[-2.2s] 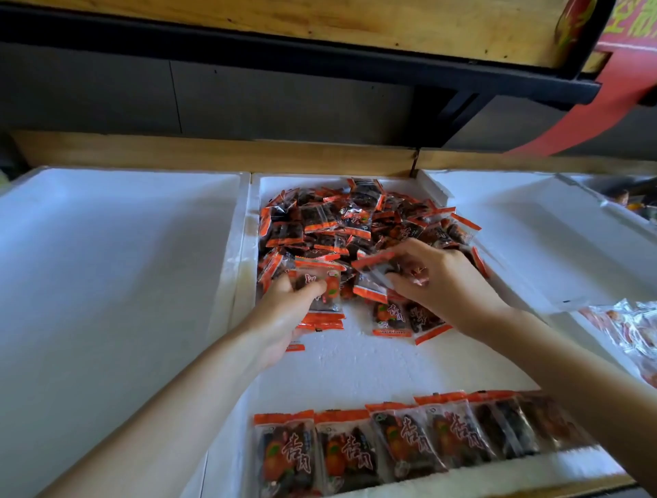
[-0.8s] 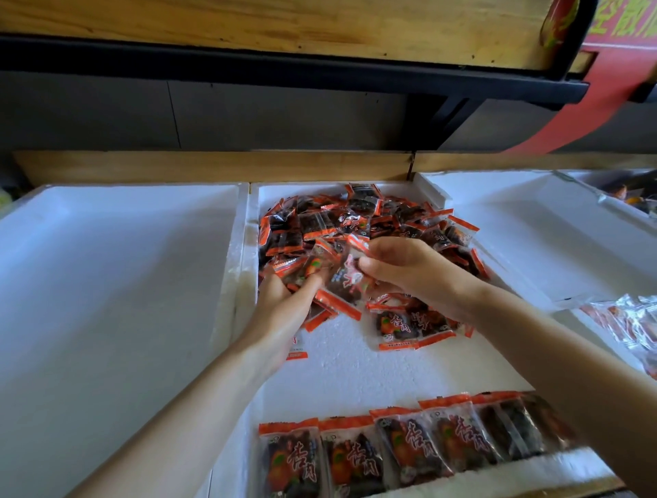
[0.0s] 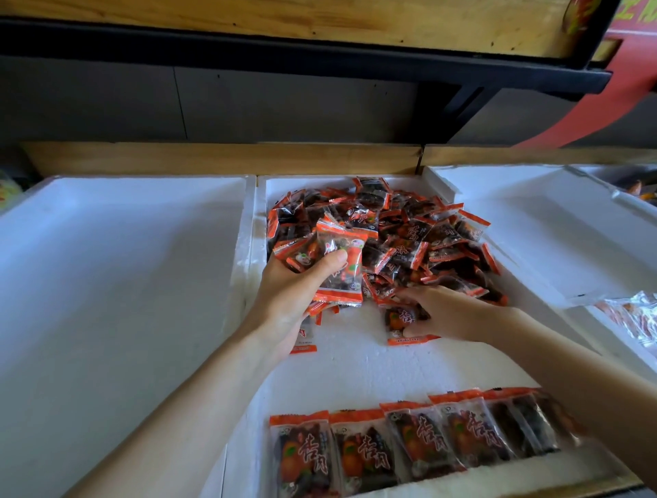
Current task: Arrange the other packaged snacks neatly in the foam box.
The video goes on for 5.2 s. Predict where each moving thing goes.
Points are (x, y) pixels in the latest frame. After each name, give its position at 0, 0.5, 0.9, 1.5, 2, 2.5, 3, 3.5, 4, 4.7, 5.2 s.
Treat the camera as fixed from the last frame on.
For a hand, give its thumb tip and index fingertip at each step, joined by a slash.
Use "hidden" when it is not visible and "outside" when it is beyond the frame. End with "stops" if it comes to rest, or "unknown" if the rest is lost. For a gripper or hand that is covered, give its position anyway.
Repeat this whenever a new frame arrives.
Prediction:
bunch of orange-edged snack packets: (300, 259) (263, 242) (266, 239) (290, 253) (284, 257) (294, 260) (327, 290) (332, 288) (337, 292) (338, 295) (339, 298)
orange-edged snack packet: (341, 265) (299, 242) (303, 242) (336, 259) (365, 298) (343, 377) stops
orange-edged snack packet: (406, 322) (336, 318) (297, 379) stops
orange-edged snack packet: hidden hidden hidden hidden (309, 241) (324, 254) (369, 283) (388, 371) stops
orange-edged snack packet: hidden hidden hidden hidden hidden (437, 330) (437, 330) (438, 330) (438, 330) (433, 361) (430, 361)
left hand: (344, 255)/(342, 241) (306, 231)/(305, 225) (310, 231)/(309, 224) (332, 254)/(329, 241) (302, 235)/(306, 232) (322, 248)/(323, 244) (348, 264)/(364, 269) (349, 263)/(368, 270) (351, 269)/(362, 274) (354, 272)/(365, 282) (354, 275)/(368, 275)
right hand: (400, 332)/(391, 295) (343, 314)/(344, 312) (299, 363)/(300, 359) (340, 241)/(326, 249) (366, 284)/(364, 287) (333, 356)/(348, 341) (369, 255)/(361, 270) (364, 342)/(355, 342) (427, 340)/(423, 284) (411, 343)/(406, 339) (476, 380)/(459, 323)

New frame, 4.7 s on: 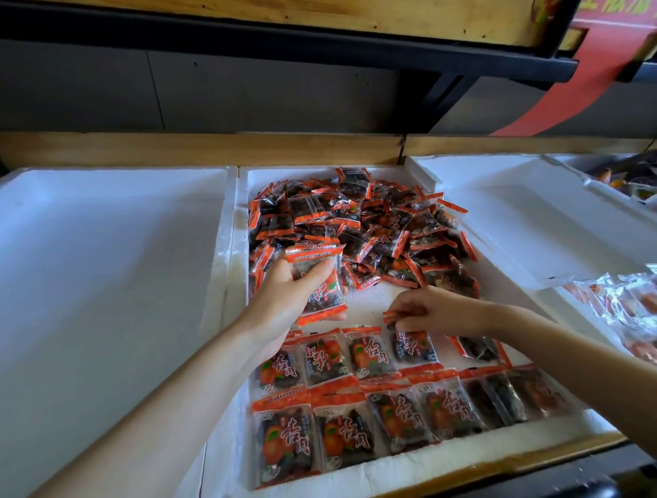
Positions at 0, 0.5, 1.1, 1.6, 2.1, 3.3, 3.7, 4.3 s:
bunch of orange-edged snack packets: (318, 282) (320, 286) (330, 301) (301, 275) (254, 237) (294, 251) (316, 277) (376, 263)
orange-edged snack packet: (477, 349) (470, 340) (389, 264) (337, 256) (318, 314) (324, 288) (450, 323) (447, 339)
left hand: (334, 260)/(345, 269) (334, 262)/(348, 262) (343, 268)/(344, 276) (329, 255)/(342, 251) (270, 219)/(263, 211) (310, 247)/(310, 242) (325, 262)/(326, 257) (388, 247)/(386, 253)
right hand: (392, 328)/(388, 324) (454, 360)/(438, 308) (386, 277)/(396, 245) (345, 255)/(358, 230) (321, 315)/(326, 316) (320, 289)/(325, 274) (451, 316)/(447, 315) (427, 296)/(436, 288)

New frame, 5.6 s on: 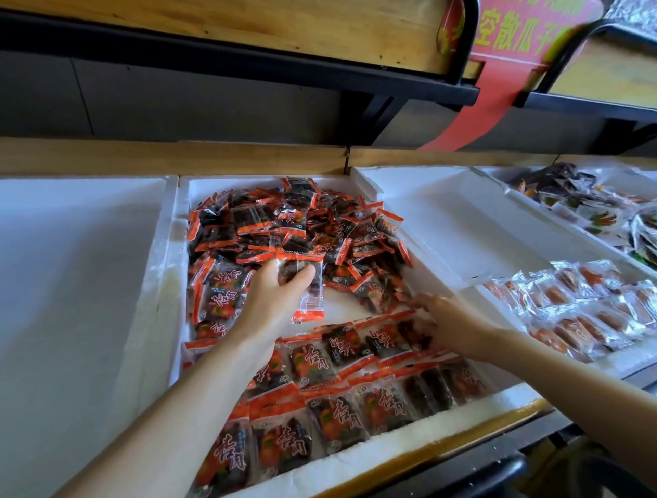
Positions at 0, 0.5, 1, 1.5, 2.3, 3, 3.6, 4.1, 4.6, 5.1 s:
bunch of orange-edged snack packets: (300, 282) (291, 280) (278, 261) (277, 263) (273, 285) (283, 273) (283, 268) (278, 262) (280, 264) (252, 256)
orange-edged snack packet: hidden (372, 294) (370, 290) (367, 285) (278, 268) hidden hidden hidden hidden hidden
orange-edged snack packet: hidden hidden hidden (386, 224) (386, 224) (398, 238) (317, 253) (297, 270) (297, 273) (277, 262)
orange-edged snack packet: hidden hidden hidden hidden hidden hidden hidden hidden (387, 221) (332, 257)
left hand: (310, 262)/(307, 272) (296, 255)/(298, 273) (299, 248)/(308, 260) (289, 243)/(286, 247) (228, 251)/(253, 270) (295, 251)/(289, 257) (295, 236)/(301, 254) (297, 245)/(289, 245) (298, 250)/(292, 252) (283, 234)/(270, 234)
right hand: (412, 318)/(398, 304) (401, 273)/(401, 270) (304, 283)/(293, 265) (367, 301)/(373, 279) (296, 265)/(300, 279) (404, 251)/(412, 239) (327, 261)/(325, 258) (358, 235)/(354, 216) (396, 219)/(401, 226) (332, 256)/(338, 254)

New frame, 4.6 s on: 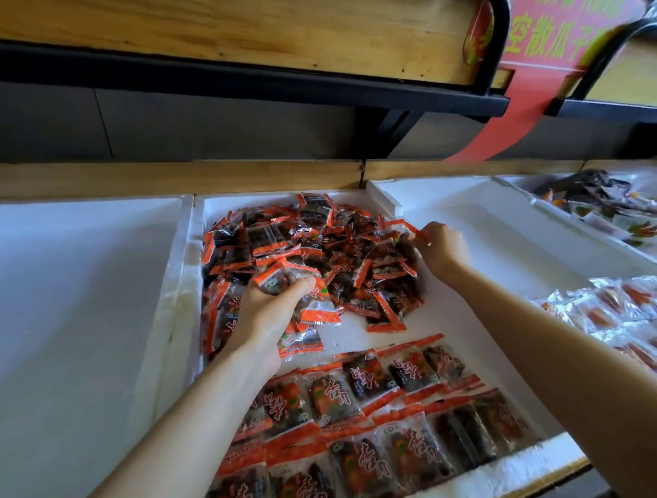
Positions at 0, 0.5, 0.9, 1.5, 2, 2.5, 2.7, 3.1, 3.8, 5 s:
bunch of orange-edged snack packets: (298, 290) (268, 284) (162, 297) (153, 328) (149, 330) (165, 348) (179, 346) (181, 354) (209, 372) (236, 362)
orange-edged snack packet: (316, 301) (295, 291) (198, 318) (191, 359) (185, 362) (200, 373) (220, 373) (277, 324) (276, 421) hidden
orange-edged snack packet: (409, 238) (355, 286) (336, 433) (296, 454) outside outside stops
left hand: (317, 274)/(310, 277) (302, 260)/(287, 259) (194, 288)/(180, 266) (191, 322)/(168, 284) (187, 323)/(164, 286) (203, 342)/(184, 301) (223, 349)/(204, 303) (221, 343)/(207, 308) (238, 350)/(227, 339) (302, 360)/(293, 347)
right hand: (418, 236)/(422, 243) (354, 283)/(361, 280) (308, 455)/(295, 424) (292, 469)/(274, 390) (243, 457)/(258, 462) (238, 432)/(242, 371) (255, 431)/(224, 349) (302, 319)/(290, 330) (283, 443)/(273, 416) (332, 362)/(334, 295)

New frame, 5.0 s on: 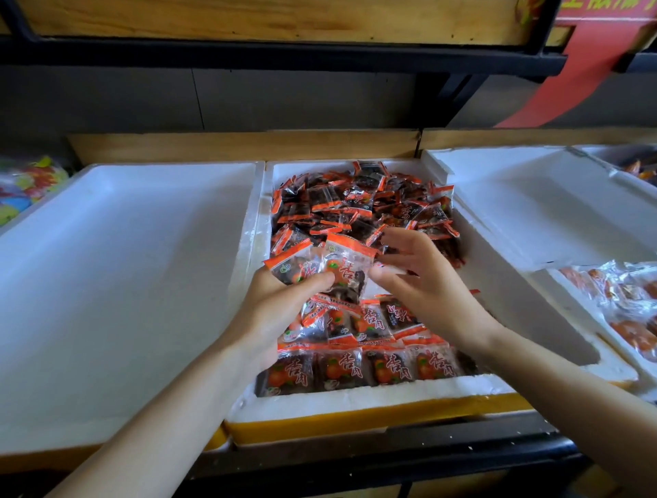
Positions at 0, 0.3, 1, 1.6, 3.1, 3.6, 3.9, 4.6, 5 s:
bunch of orange-edged snack packets: (298, 269) (259, 262) (291, 275) (304, 297) hidden hidden hidden hidden hidden
orange-edged snack packet: (346, 268) (347, 269) (330, 321) stops
handful of orange-edged snack packets: hidden hidden hidden hidden hidden hidden (327, 230) (321, 217) (328, 220)
left hand: (345, 274)/(339, 265) (288, 257)/(291, 242) (304, 240)/(311, 258) (309, 263)/(305, 254) (375, 311)/(374, 279) (341, 243)/(339, 219) (324, 233)/(328, 227) (339, 182)/(330, 197) (336, 216)/(329, 207)
right hand: (366, 271)/(374, 231) (353, 260)/(355, 253) (324, 250)/(320, 263) (378, 298)/(380, 290) (392, 296)/(377, 282) (365, 246)/(353, 214) (373, 228)/(368, 219) (332, 203)/(335, 199) (393, 284)/(379, 255)

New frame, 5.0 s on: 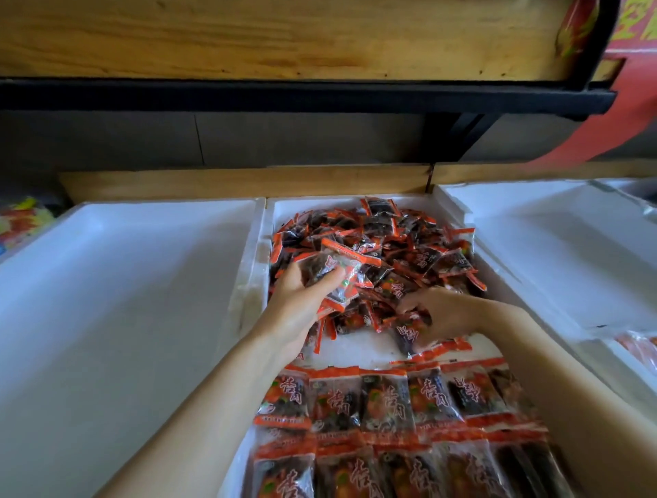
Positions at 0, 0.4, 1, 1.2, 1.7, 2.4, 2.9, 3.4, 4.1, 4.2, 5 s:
handful of orange-edged snack packets: (334, 275) (319, 278) (334, 274) (310, 265) (299, 273) (303, 254) (294, 256) (315, 256) (359, 284) (368, 288) (396, 306)
orange-edged snack packet: (413, 334) (403, 306) (349, 276) (324, 267) (308, 274) hidden hidden hidden hidden hidden hidden
orange-edged snack packet: hidden hidden hidden (359, 277) (366, 257) (334, 274) (312, 260) (333, 263) (374, 293) (382, 298) hidden
orange-edged snack packet: hidden hidden hidden hidden hidden hidden (346, 307) (383, 280) (470, 384) (471, 383) (477, 395)
left hand: (344, 272)/(336, 260) (331, 268)/(323, 263) (353, 263)/(344, 255) (320, 250)/(310, 249) (304, 246)/(295, 262) (344, 248)/(314, 239) (304, 243)/(279, 238) (326, 246)/(297, 238) (382, 276)/(347, 253) (388, 283)/(353, 259) (423, 307)/(405, 283)
right hand: (410, 347)/(393, 309) (399, 310)/(403, 287) (367, 246)/(363, 251) (355, 288)/(354, 273) (371, 248)/(375, 246) (326, 274)/(327, 254) (336, 327)/(326, 282) (386, 255)/(380, 261) (444, 352)/(444, 360) (448, 345)/(444, 346) (521, 352)/(512, 357)

